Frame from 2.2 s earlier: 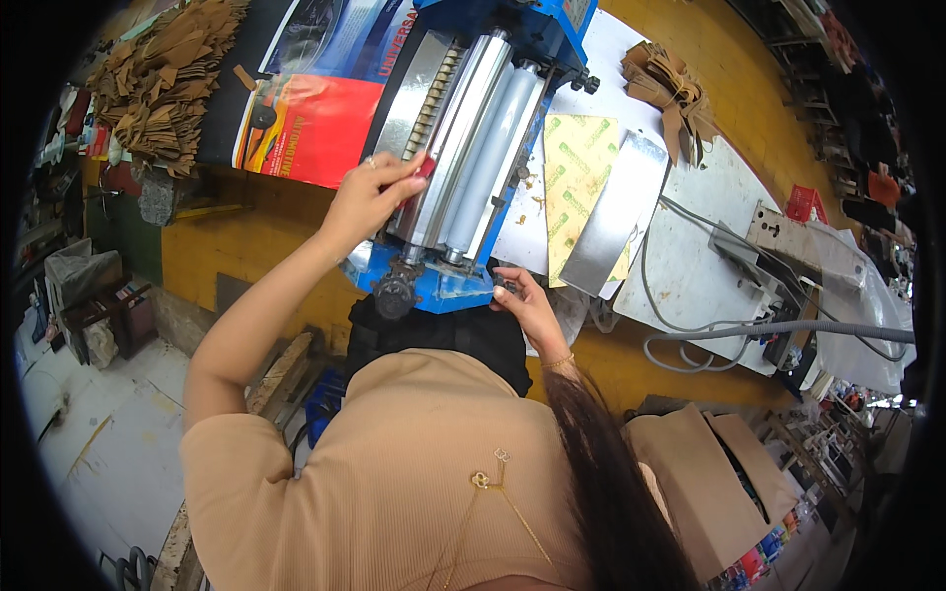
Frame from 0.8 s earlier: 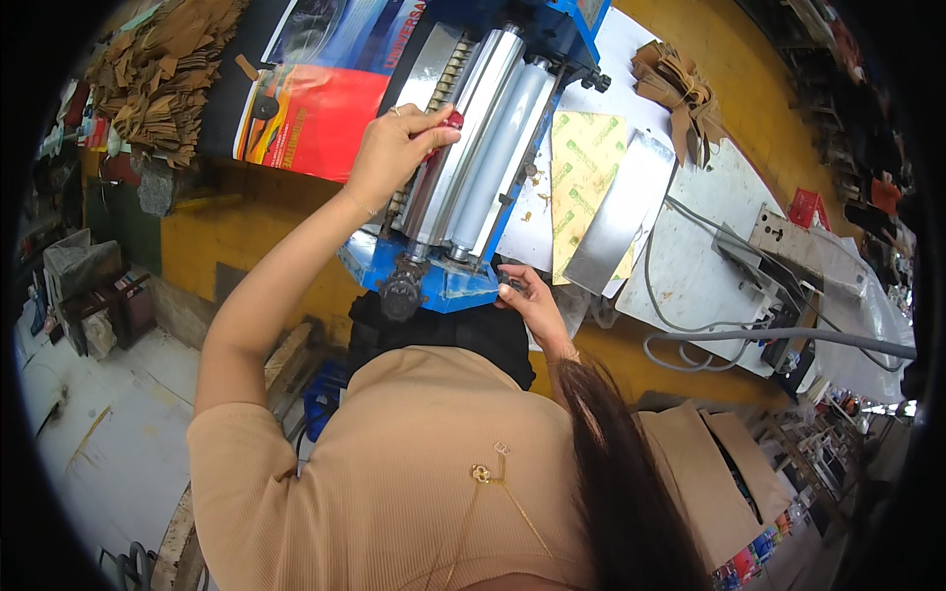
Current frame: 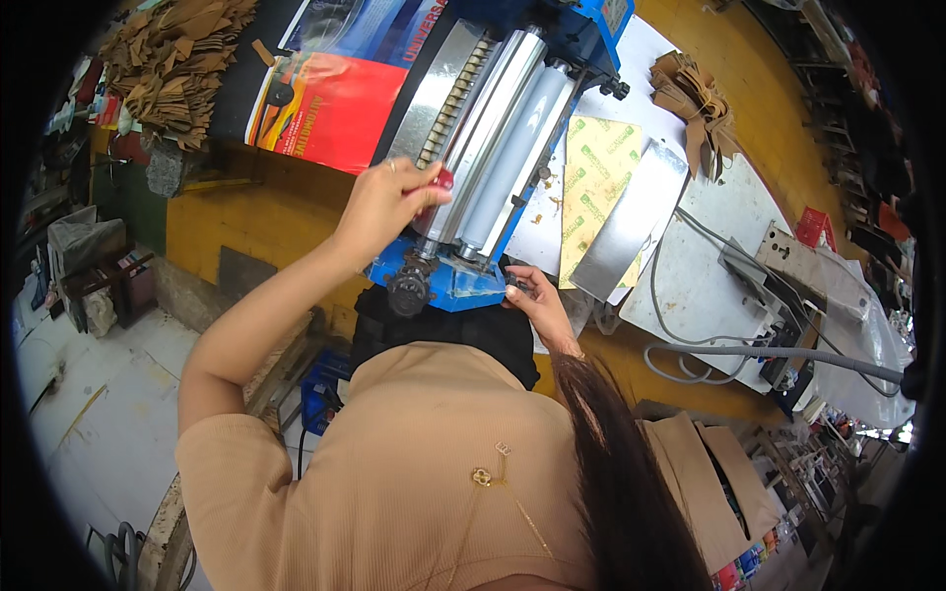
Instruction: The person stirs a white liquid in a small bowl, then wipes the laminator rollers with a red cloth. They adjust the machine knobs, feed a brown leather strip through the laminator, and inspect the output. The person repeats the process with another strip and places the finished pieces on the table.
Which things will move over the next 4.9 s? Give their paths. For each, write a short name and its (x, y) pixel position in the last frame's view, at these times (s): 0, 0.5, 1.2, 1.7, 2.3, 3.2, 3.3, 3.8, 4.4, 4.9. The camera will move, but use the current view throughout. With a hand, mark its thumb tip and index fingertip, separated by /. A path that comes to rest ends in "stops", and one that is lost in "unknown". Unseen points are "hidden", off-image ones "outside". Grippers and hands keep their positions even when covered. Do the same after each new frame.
red cloth: (442, 182) (449, 155) (459, 123) (441, 159) (456, 136) (428, 192) (429, 199) (443, 37) (534, 102) (598, 206)
small black adjustment knob: (520, 284) (519, 284) (520, 286) (521, 286) (518, 283) (520, 282) (524, 285) (549, 279) hidden hidden
left hand: (446, 187)/(442, 162) (460, 158)/(446, 138) (471, 135)/(455, 116) (458, 163)/(442, 153) (464, 145)/(450, 128) (440, 200)/(426, 194) (441, 204)/(431, 196) (447, 45)/(450, 32) (397, 104)/(423, 94) (422, 202)/(453, 157)
right hand: (506, 287)/(506, 271) (504, 286)/(504, 270) (503, 287)/(504, 271) (503, 287)/(504, 271) (502, 286)/(503, 270) (505, 286)/(506, 270) (508, 287)/(508, 270) (543, 281)/(553, 259) (513, 121)/(554, 72) (583, 213)/(621, 188)

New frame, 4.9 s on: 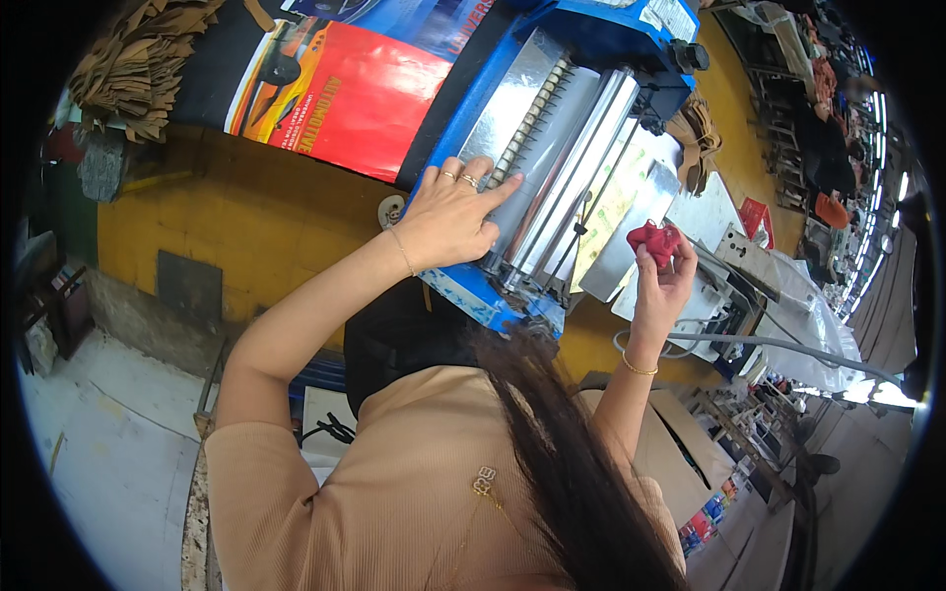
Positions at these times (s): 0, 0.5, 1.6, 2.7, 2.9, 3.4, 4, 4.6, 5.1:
red cloth: (653, 242) (647, 245) (640, 238) (636, 244) (637, 250) (636, 259) (632, 253) (632, 260) (651, 200)
left hand: (479, 221)/(514, 176) (483, 222)/(513, 177) (486, 225)/(514, 176) (498, 178)/(503, 168) (502, 172)/(505, 169) (494, 176)/(502, 167) (498, 172)/(504, 160) (492, 176)/(503, 166) (568, 142)/(566, 125)
right hand: (643, 248)/(671, 229) (637, 251)/(664, 230) (629, 244)/(657, 221) (625, 252)/(652, 227) (625, 258)/(653, 233) (626, 269)/(652, 244) (621, 264)/(648, 236) (620, 272)/(646, 245) (635, 210)/(672, 179)

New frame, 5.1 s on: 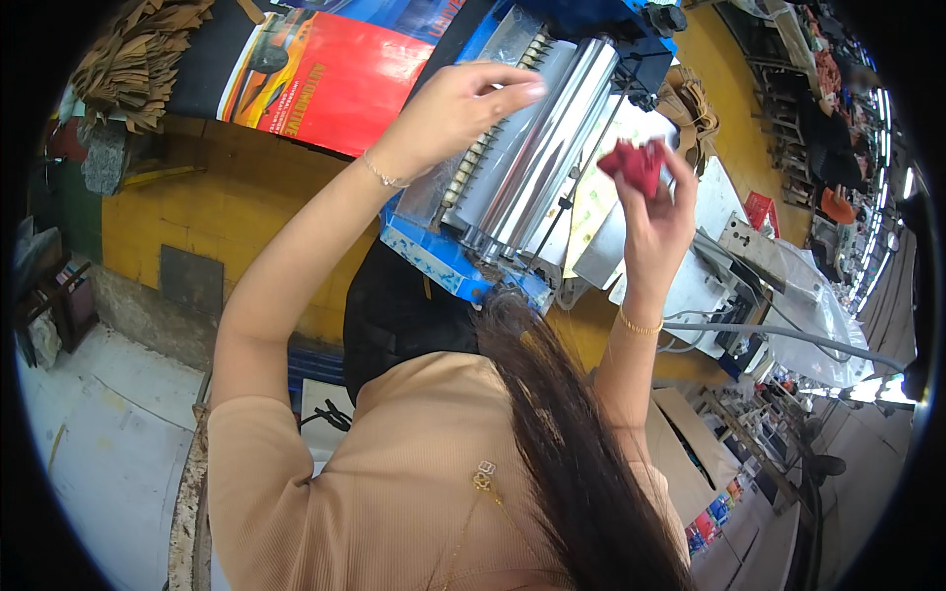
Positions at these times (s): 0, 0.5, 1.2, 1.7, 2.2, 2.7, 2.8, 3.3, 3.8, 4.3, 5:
red cloth: (634, 165) (612, 64) (675, 196) (664, 225) (648, 237) (624, 265) (612, 269) (588, 255) (583, 244) (579, 256) (588, 255)
left hand: (538, 103)/(539, 91) (564, 70)/(570, 65) (463, 192)/(463, 183) (462, 188)/(463, 182) (445, 169)/(445, 163) (420, 134)/(396, 150) (434, 138)/(418, 142) (418, 143)/(411, 143) (414, 168)/(452, 131) (425, 178)/(463, 145) (448, 187)/(488, 145)
right hand: (618, 176)/(655, 143) (588, 85)/(625, 52) (663, 205)/(686, 190) (654, 232)/(676, 220) (640, 242)/(662, 226) (625, 268)/(627, 257) (613, 272)/(618, 260) (585, 254)/(587, 247) (580, 241)/(584, 233) (572, 252)/(575, 247) (581, 248)/(585, 244)

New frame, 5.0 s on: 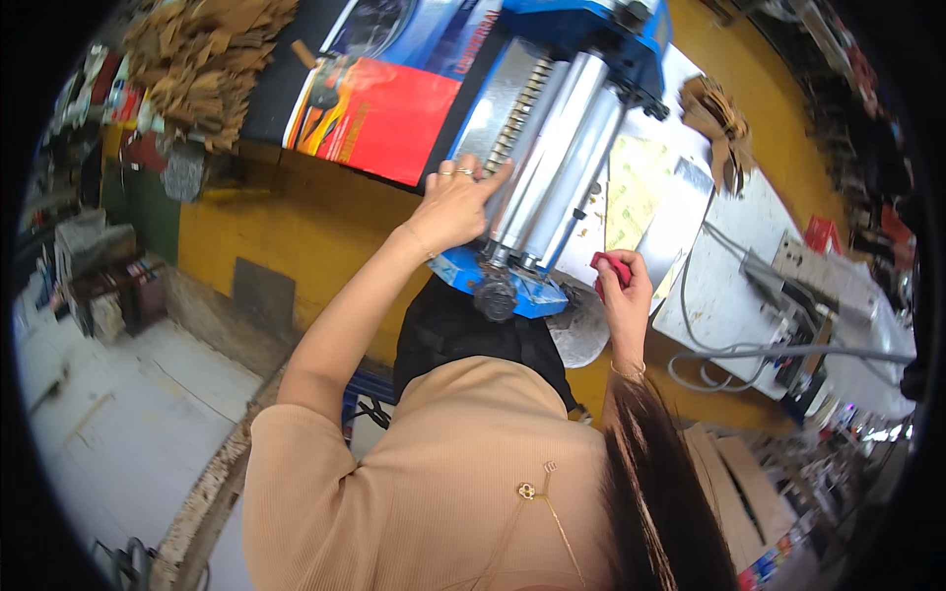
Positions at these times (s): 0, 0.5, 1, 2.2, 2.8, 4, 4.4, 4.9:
red cloth: (610, 267) (608, 258) (610, 257) (611, 258) (636, 224) (505, 176) (372, 156) (392, 175)
left hand: (474, 204)/(508, 166) (485, 209)/(514, 171) (483, 205)/(519, 163) (482, 202)/(521, 161) (474, 183)/(502, 158) (502, 195)/(475, 199) (366, 174)/(333, 156) (376, 170)/(374, 167)
right hand: (603, 260)/(607, 257) (597, 251)/(603, 248) (597, 251)/(604, 248) (599, 248)/(606, 246) (631, 240)/(647, 203) (658, 268)/(673, 262) (647, 237)/(673, 241) (652, 233)/(677, 234)

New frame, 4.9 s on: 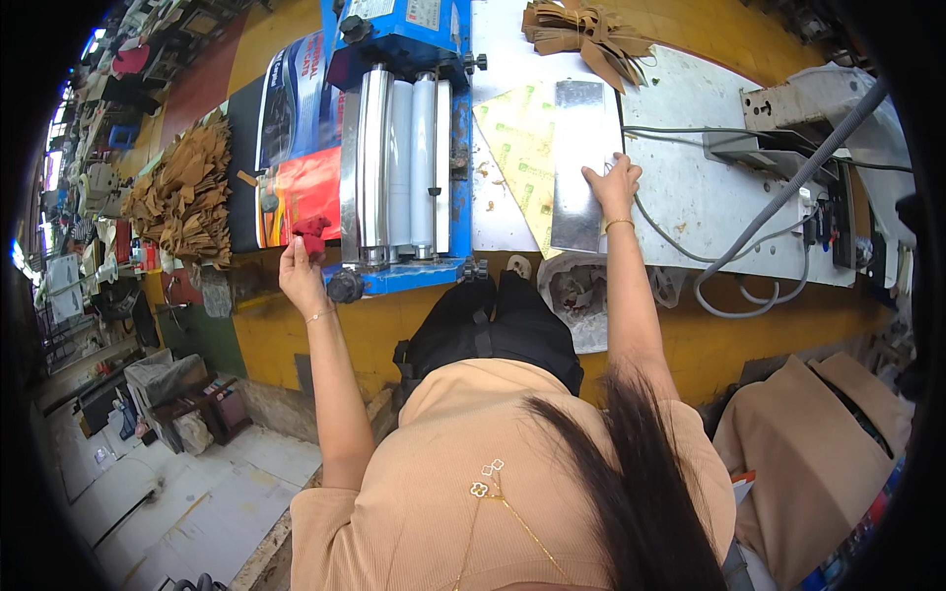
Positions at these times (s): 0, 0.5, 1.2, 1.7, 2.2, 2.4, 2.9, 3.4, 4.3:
red cloth: (310, 236) (316, 228) (328, 226) (331, 224) (332, 224) (332, 224) (331, 225) (327, 226) (321, 231)
left hand: (294, 238)/(299, 237) (296, 231)/(306, 245) (310, 227)/(316, 241) (312, 225)/(319, 241) (314, 225)/(319, 240) (314, 224)/(319, 240) (315, 224)/(319, 239) (308, 228)/(317, 238) (304, 237)/(315, 245)
right hand: (586, 172)/(616, 159) (498, 238)/(502, 230) (476, 259)/(479, 268) (478, 257)/(482, 271) (475, 268)/(478, 264) (475, 270)/(479, 261) (474, 273)/(479, 259) (472, 271)/(481, 250) (471, 55)/(482, 69)

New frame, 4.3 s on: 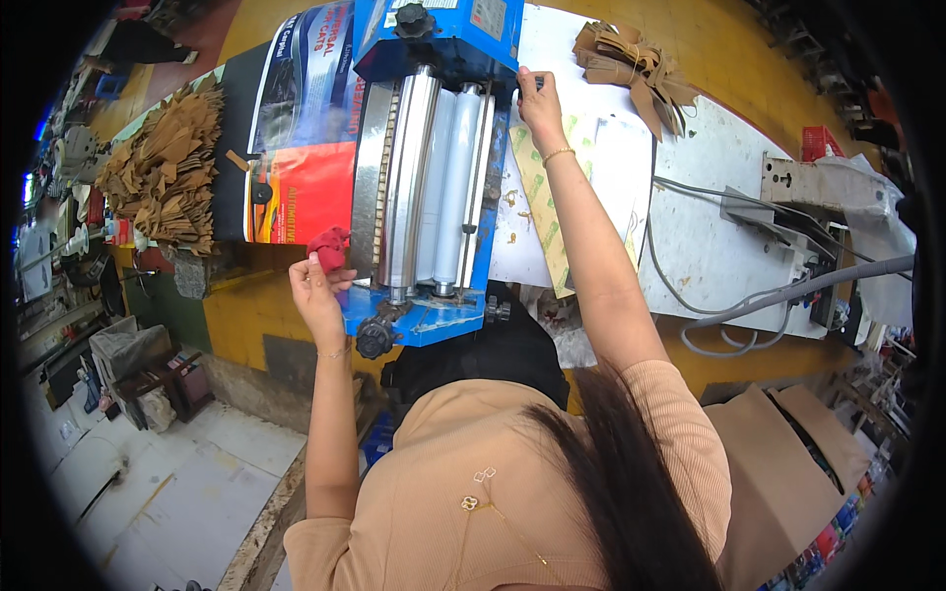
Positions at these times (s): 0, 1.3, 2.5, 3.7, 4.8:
right hand: (519, 68)/(523, 83) (541, 74)/(546, 69) (534, 71)/(530, 81) (535, 85)/(535, 75) (507, 262)/(507, 274)

